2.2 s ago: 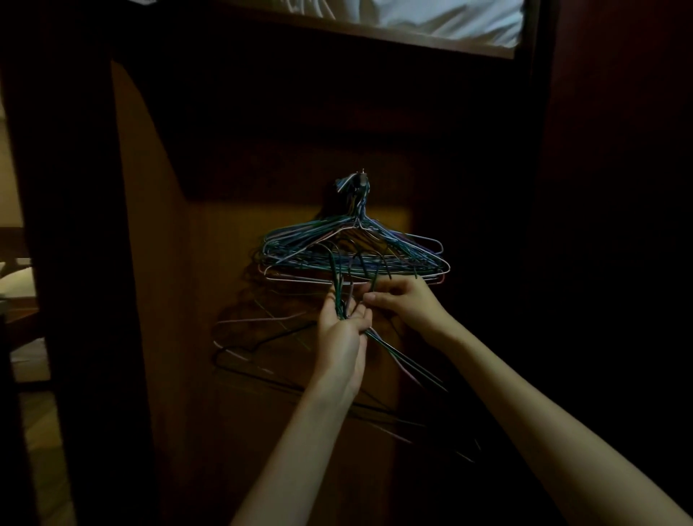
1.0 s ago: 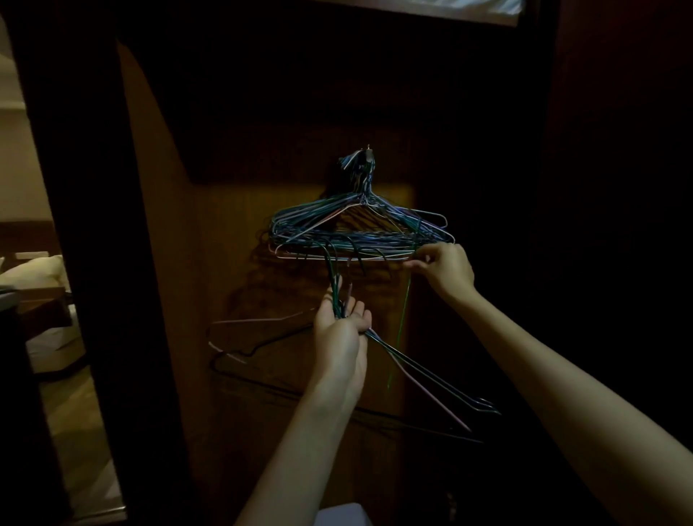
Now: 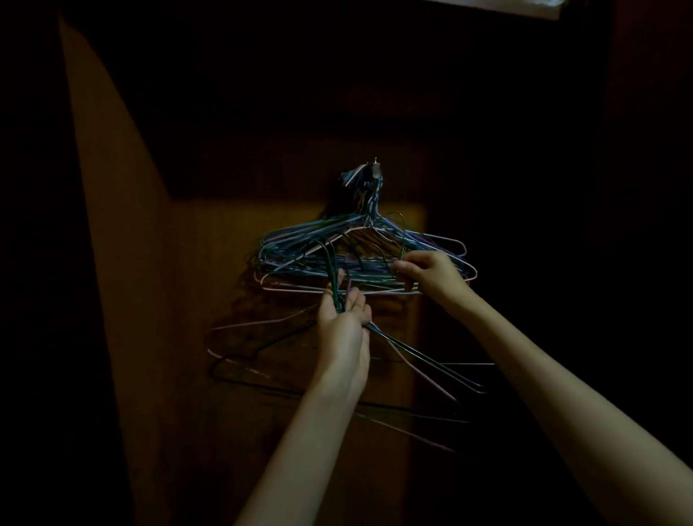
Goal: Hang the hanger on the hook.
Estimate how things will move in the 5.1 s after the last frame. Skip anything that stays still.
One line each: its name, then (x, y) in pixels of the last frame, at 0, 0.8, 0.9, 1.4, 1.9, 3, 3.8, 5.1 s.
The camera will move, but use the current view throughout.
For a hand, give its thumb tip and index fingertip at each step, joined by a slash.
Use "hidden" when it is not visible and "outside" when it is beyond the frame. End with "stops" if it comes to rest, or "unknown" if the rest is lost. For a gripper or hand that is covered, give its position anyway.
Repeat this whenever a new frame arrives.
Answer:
green wire hanger: (403, 320) (380, 253) (379, 253) (374, 254) hidden hidden hidden hidden
pink wire hanger: (341, 358) (331, 292) (330, 292) (324, 288) (323, 293) (371, 346) (388, 400) (392, 385)
dark green notched hanger: (344, 363) (334, 298) (334, 298) (328, 294) (330, 298) (348, 371) (356, 430) (322, 446)
left hand: (364, 326)/(337, 282) (353, 262)/(317, 240) (352, 262)/(317, 239) (350, 258)/(313, 235) (351, 261)/(310, 238) (372, 327)/(329, 279) (394, 374)/(352, 305) (360, 386)/(321, 315)
right hand: (393, 263)/(391, 271) (376, 205)/(380, 207) (376, 205)/(379, 207) (373, 206)/(376, 207) (375, 232)/(380, 224) (404, 302)/(396, 307) (385, 318)/(378, 312) (384, 324)/(389, 326)

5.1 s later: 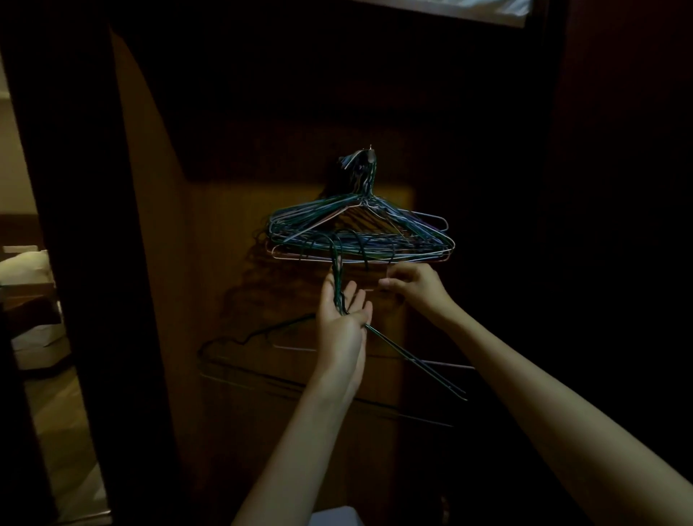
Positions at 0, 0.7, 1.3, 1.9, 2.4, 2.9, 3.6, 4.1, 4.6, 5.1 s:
pink wire hanger: (384, 325) (377, 251) (371, 224) (371, 224) (371, 226) (367, 229) (367, 229) hidden hidden hidden
dark green notched hanger: (334, 361) (340, 284) (335, 253) (336, 254) (336, 255) (336, 261) (343, 292) (367, 309) (379, 328) (383, 334)
green wire hanger: hidden hidden hidden hidden hidden hidden (345, 294) (354, 329) (364, 348) (359, 367)
green wire hanger: hidden hidden hidden hidden hidden hidden (343, 297) (352, 331) (362, 351) (356, 370)
left hand: (361, 319)/(330, 270) (361, 248)/(331, 218) (355, 218)/(329, 190) (357, 223)/(334, 192) (356, 225)/(331, 195) (355, 231)/(331, 200) (359, 259)/(327, 225) (373, 289)/(347, 261) (382, 307)/(364, 272) (376, 329)/(358, 290)
right hand: (378, 281)/(382, 282) (379, 210)/(378, 212) (373, 177)/(370, 183) (371, 177)/(368, 182) (368, 182)/(368, 190) (372, 187)/(379, 182) (374, 264)/(373, 266) (402, 282)/(402, 288) (388, 277)/(382, 267) (373, 278)/(370, 275)

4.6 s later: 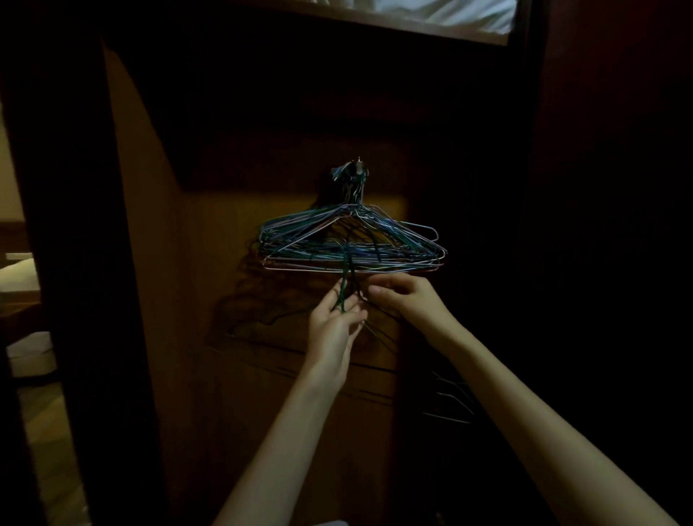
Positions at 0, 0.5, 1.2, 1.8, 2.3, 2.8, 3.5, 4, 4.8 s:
dark green notched hanger: (360, 338) (364, 344) (386, 347) (382, 320) (373, 263) (363, 234) (362, 236) (357, 238) hidden
green wire hanger: (344, 358) (338, 378) (336, 387) (344, 357) (345, 305) (337, 280) (337, 275) (331, 278) (339, 307)
green wire hanger: (342, 361) (335, 380) (332, 391) (341, 359) (342, 307) (336, 282) (336, 276) (330, 280) (333, 311)
left hand: (362, 317)/(346, 282) (355, 339)/(339, 300) (359, 343)/(345, 299) (360, 323)/(348, 283) (359, 276)/(345, 248) (349, 253)/(334, 225) (348, 249)/(334, 224) (341, 244)/(327, 222) (346, 266)/(334, 247)
right hand: (370, 287)/(364, 277) (356, 288)/(354, 285) (365, 300)/(378, 300) (369, 275)/(377, 286) (366, 222)/(370, 220) (360, 190)/(364, 192) (357, 198)/(360, 200) (357, 196)/(361, 199) (362, 269)/(361, 269)

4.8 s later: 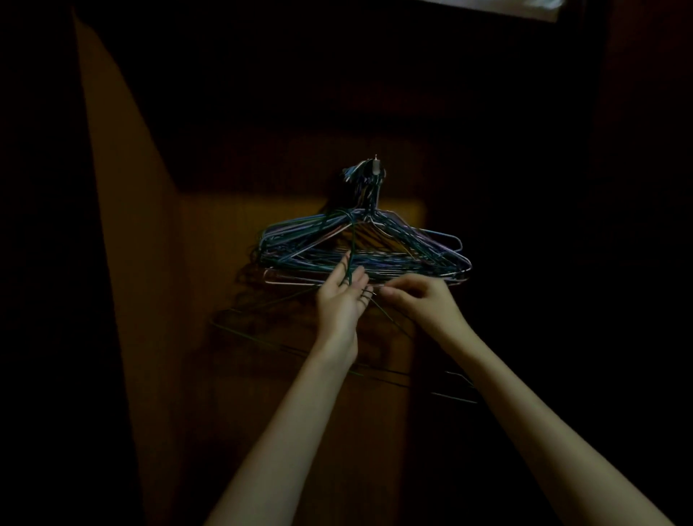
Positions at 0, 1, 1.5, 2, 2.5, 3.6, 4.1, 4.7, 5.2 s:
green wire hanger: (352, 334) (395, 290) (384, 253) (378, 247) (371, 252) hidden hidden hidden hidden
green wire hanger: (344, 338) (348, 345) (343, 295) (343, 279) (344, 281) (345, 312) (359, 345) (389, 288) (380, 252)
left hand: (361, 285)/(346, 261) (368, 288)/(363, 257) (360, 242)/(353, 219) (356, 232)/(349, 212) (358, 235)/(352, 217) (356, 260)/(354, 236) (374, 284)/(355, 256) (368, 264)/(351, 232) (376, 227)/(360, 201)
right hand: (380, 289)/(379, 288) (426, 272)/(423, 270) (417, 223)/(417, 227) (408, 217)/(407, 221) (401, 224)/(402, 228) (389, 274)/(389, 275) (400, 314)/(399, 310) (426, 257)/(423, 257) (415, 224)/(414, 221)

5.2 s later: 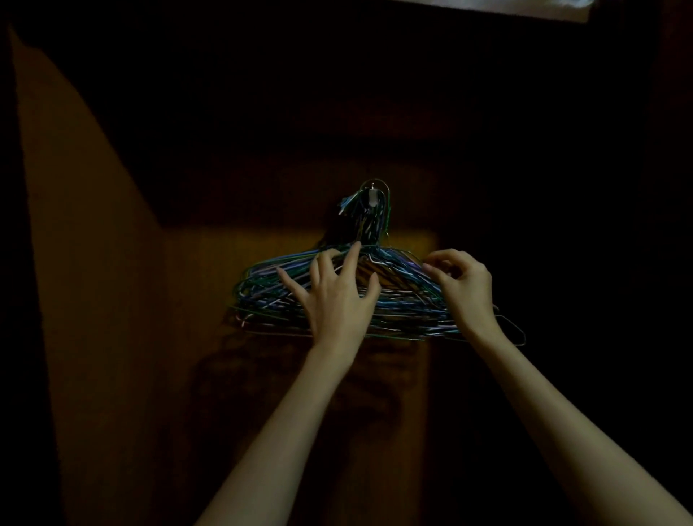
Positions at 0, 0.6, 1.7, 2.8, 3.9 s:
left hand: (372, 269)/(353, 238) (362, 258)/(351, 238) (358, 262)/(335, 219) (329, 271)/(341, 233) (348, 294)/(334, 250)
right hand: (422, 264)/(420, 261) (414, 274)/(413, 272) (393, 270)/(397, 243) (415, 280)/(410, 252) (406, 293)/(430, 254)

